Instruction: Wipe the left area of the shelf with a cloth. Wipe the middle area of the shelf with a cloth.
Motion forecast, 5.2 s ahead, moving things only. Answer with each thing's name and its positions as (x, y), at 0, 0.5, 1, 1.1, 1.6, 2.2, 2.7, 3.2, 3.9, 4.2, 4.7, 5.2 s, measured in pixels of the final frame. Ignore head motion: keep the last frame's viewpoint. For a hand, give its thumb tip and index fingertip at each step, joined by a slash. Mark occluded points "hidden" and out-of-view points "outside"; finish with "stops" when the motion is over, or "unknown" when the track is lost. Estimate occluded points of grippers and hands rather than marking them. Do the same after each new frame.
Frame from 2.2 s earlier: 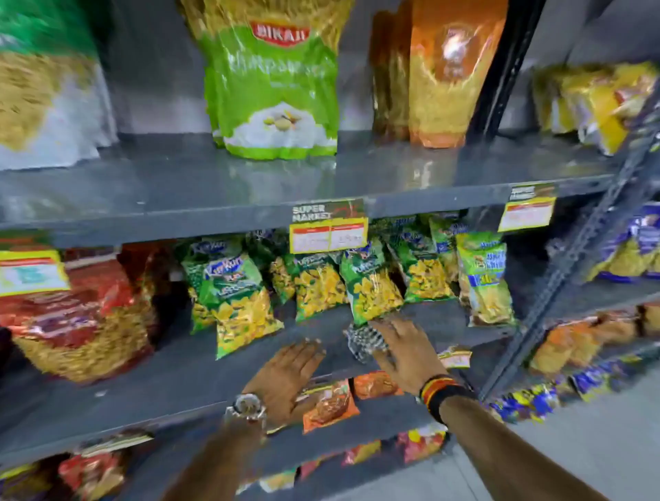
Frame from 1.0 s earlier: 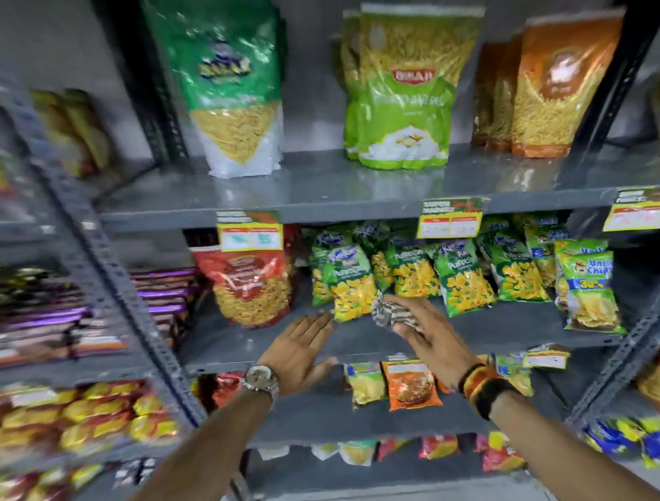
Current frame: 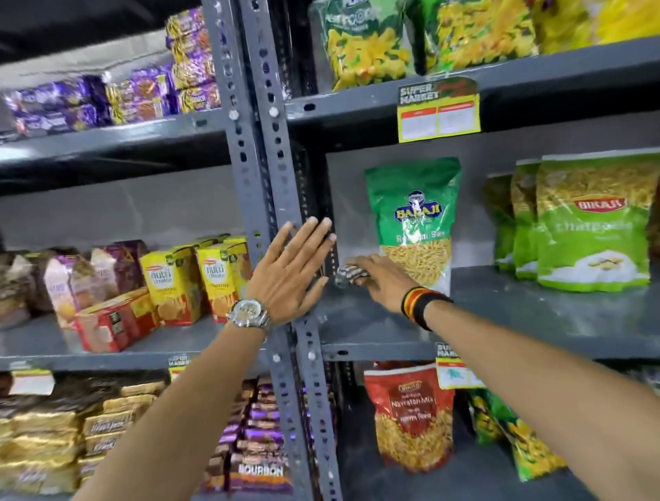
checkered cleaning cloth: (351, 276) (330, 277) (335, 307) (334, 297) (334, 305) (364, 311) (402, 308) (425, 300) (467, 296) (470, 333) (478, 338) (507, 292)
left hand: (323, 275)/(328, 231) (318, 274)/(325, 230) (319, 274)/(325, 230) (321, 273)/(326, 230) (320, 274)/(327, 231) (320, 274)/(327, 231) (322, 274)/(328, 230) (321, 274)/(326, 230) (436, 352)/(421, 309) (437, 352)/(418, 322) (438, 353)/(418, 323) (484, 350)/(458, 313)
right hand: (366, 280)/(349, 259) (335, 279)/(325, 270) (346, 305)/(322, 300) (343, 297)/(322, 289) (345, 306)/(323, 300) (378, 311)/(358, 301) (417, 306)/(393, 295) (442, 301)/(413, 292) (481, 300)/(456, 289) (495, 332)/(463, 324) (500, 337)/(467, 328) (526, 295)/(499, 285)

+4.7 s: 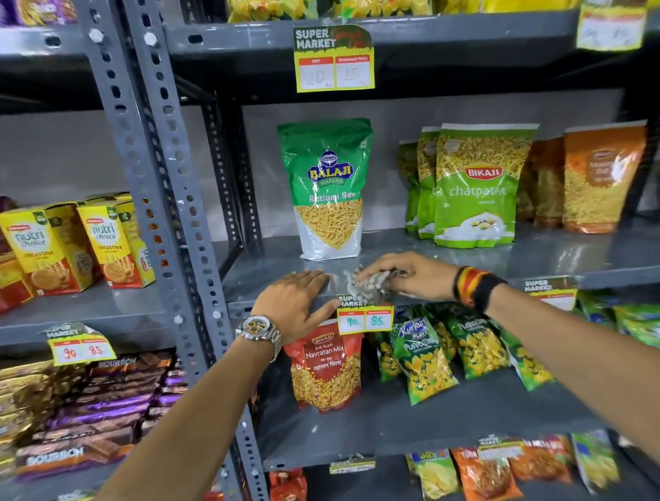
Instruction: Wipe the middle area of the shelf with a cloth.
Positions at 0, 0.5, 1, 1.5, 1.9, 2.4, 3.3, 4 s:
checkered cleaning cloth: (370, 286) (403, 248) (412, 231) (372, 229) (371, 239) (374, 240) (373, 252) (401, 275)
left hand: (337, 302)/(324, 277) (376, 296)/(360, 267) (386, 292)/(365, 262) (377, 296)/(361, 262) (378, 298)/(362, 264) (379, 296)/(362, 264) (365, 299)/(340, 263) (365, 299)/(338, 264)
right hand: (388, 284)/(362, 278) (417, 250)/(397, 242) (425, 234)/(406, 228) (377, 230)/(366, 226) (376, 239)/(369, 235) (381, 240)/(372, 235) (379, 253)/(366, 247) (414, 273)/(394, 263)

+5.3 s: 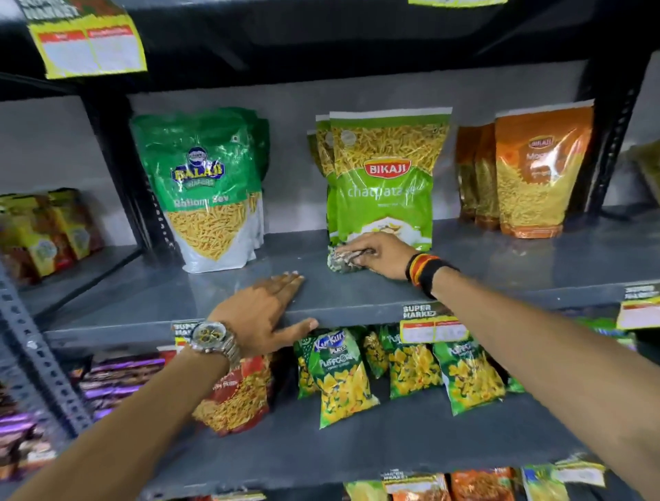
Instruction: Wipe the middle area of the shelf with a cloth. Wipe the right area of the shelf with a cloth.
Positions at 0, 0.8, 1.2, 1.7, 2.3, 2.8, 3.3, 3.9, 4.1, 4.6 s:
checkered cleaning cloth: (346, 259) (350, 283) (352, 268) (440, 232) (416, 253) (455, 241) (450, 255) (511, 214) (473, 213) (425, 213)
left hand: (315, 321)/(302, 272) (313, 321)/(299, 276) (314, 321)/(301, 275) (333, 317)/(312, 269) (394, 318)/(369, 270) (397, 317)/(371, 269) (396, 316)/(368, 269) (421, 318)/(397, 266) (458, 315)/(429, 264) (453, 313)/(428, 263)
right hand: (361, 260)/(341, 251) (366, 284)/(346, 275) (362, 269)/(346, 262) (452, 236)/(431, 223) (428, 253)/(408, 246) (464, 247)/(445, 236) (462, 257)/(441, 246) (528, 217)/(507, 204) (488, 214)/(470, 204) (434, 216)/(420, 212)

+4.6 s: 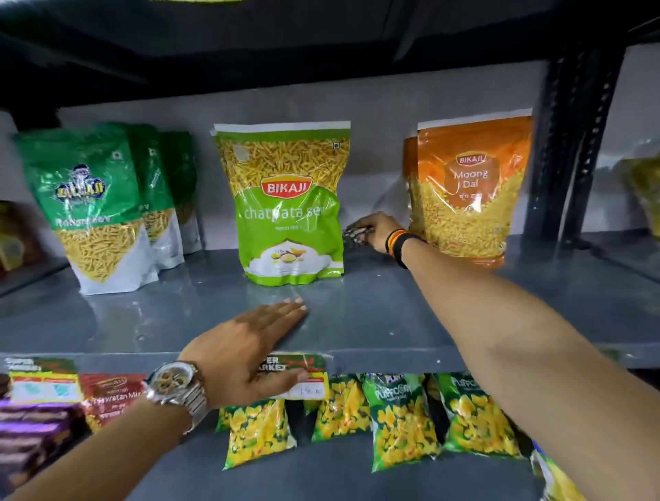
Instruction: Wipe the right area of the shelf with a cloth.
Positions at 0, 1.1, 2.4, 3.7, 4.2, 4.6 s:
checkered cleaning cloth: (357, 236) (390, 286) (468, 269) (582, 289) (578, 248) (535, 224)
left hand: (304, 370)/(304, 302) (302, 374)/(303, 305) (452, 365)/(416, 296) (551, 371)/(494, 294) (563, 368)/(516, 291) (562, 361)/(518, 284)
right hand: (366, 239)/(353, 234) (403, 290)/(384, 278) (488, 269)/(460, 259) (606, 293)/(568, 282) (599, 253)/(573, 240) (554, 226)/(531, 219)

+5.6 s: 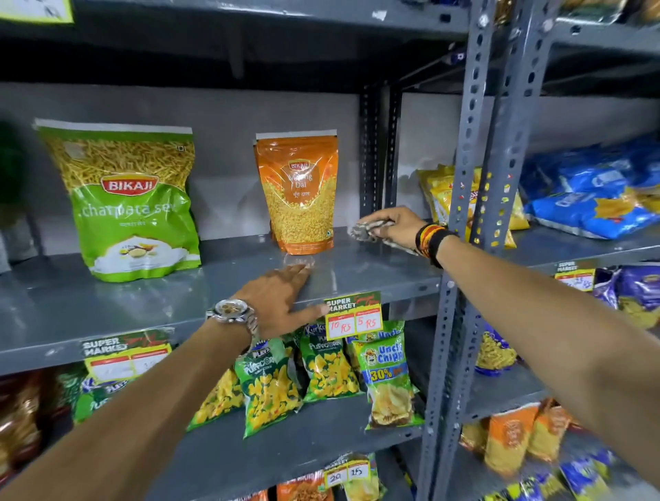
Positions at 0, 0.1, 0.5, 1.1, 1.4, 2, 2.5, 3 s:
checkered cleaning cloth: (367, 230) (381, 244) (348, 265) (332, 264) (358, 265) (329, 400) (282, 446) (288, 439)
left hand: (326, 308)/(311, 263) (307, 314)/(294, 266) (297, 317)/(282, 271) (297, 317)/(280, 272) (299, 318)/(280, 273) (244, 437)/(246, 393) (233, 479)/(213, 444) (234, 475)/(213, 442)
right hand: (379, 233)/(365, 226) (394, 242)/(378, 237) (365, 265)/(344, 256) (350, 268)/(327, 258) (372, 269)/(353, 259) (343, 399)/(320, 387) (299, 447)/(277, 424) (278, 463)/(282, 422)

